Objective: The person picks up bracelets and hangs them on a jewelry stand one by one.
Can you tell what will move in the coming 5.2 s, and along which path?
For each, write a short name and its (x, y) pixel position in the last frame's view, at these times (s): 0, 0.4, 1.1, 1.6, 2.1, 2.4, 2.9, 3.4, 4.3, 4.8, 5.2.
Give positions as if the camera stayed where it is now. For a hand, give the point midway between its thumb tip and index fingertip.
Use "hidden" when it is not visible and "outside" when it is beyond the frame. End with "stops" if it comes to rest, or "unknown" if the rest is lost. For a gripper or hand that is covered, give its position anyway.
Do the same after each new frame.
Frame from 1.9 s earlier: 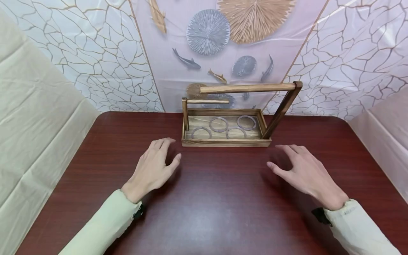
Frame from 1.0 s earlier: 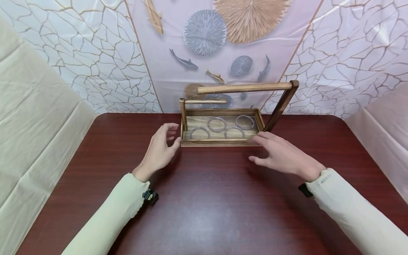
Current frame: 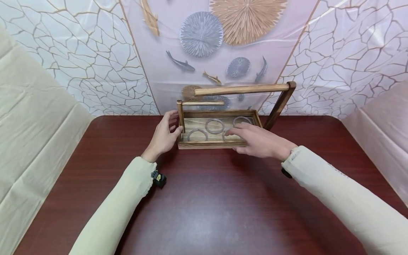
right hand: (233, 141) (227, 136) (219, 132) (215, 133) (206, 135) (203, 137) stops

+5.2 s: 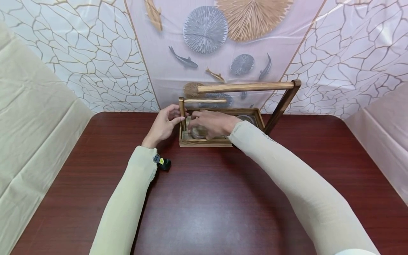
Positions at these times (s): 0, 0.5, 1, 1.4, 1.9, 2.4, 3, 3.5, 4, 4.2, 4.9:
translucent pale purple bangle: (199, 132) (201, 132) (203, 130) (206, 129) (208, 127) (213, 126) (217, 125) (221, 123) (226, 120) (227, 119) (228, 115)
right hand: (202, 135) (201, 132) (203, 131) (206, 130) (208, 129) (212, 128) (217, 125) (221, 123) (225, 120) (226, 119) (228, 116)

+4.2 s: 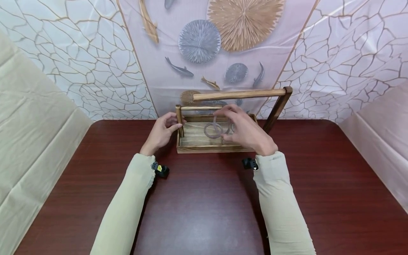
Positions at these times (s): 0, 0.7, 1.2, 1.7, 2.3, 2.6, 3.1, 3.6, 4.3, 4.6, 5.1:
translucent pale purple bangle: (223, 125) (224, 121) (223, 118) (220, 116) (217, 115) (215, 115) (213, 115) (209, 116) (205, 114) (201, 115) (196, 114)
right hand: (222, 126) (224, 122) (222, 117) (219, 116) (217, 115) (215, 115) (213, 114) (209, 115) (205, 115) (201, 115) (197, 114)

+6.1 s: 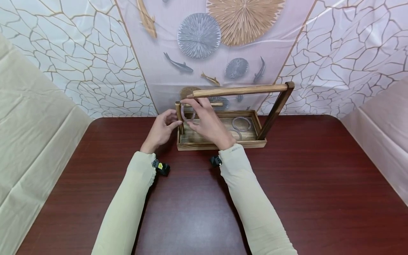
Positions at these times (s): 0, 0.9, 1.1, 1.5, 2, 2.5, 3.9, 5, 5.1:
right hand: (189, 112) (190, 113) (190, 113) (191, 114) (194, 115) (198, 118) (208, 134) (211, 133) (212, 133)

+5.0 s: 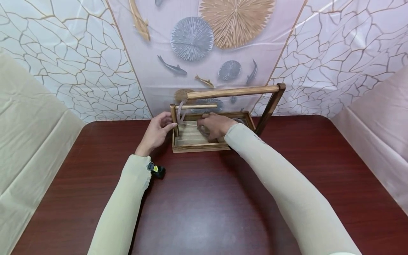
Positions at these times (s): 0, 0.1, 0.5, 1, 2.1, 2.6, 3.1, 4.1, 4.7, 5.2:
right hand: (206, 134) (207, 135) (207, 133) (207, 134) (208, 134) (210, 133) (210, 131) (212, 128) stops

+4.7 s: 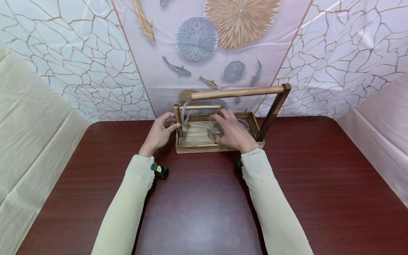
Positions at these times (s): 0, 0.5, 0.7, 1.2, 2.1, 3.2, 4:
translucent pale purple bangle: (217, 128) (217, 129) (217, 128) (219, 127) (223, 123) (224, 120) (226, 120)
right hand: (218, 128) (218, 128) (218, 129) (219, 127) (223, 124) (223, 121) (226, 121)

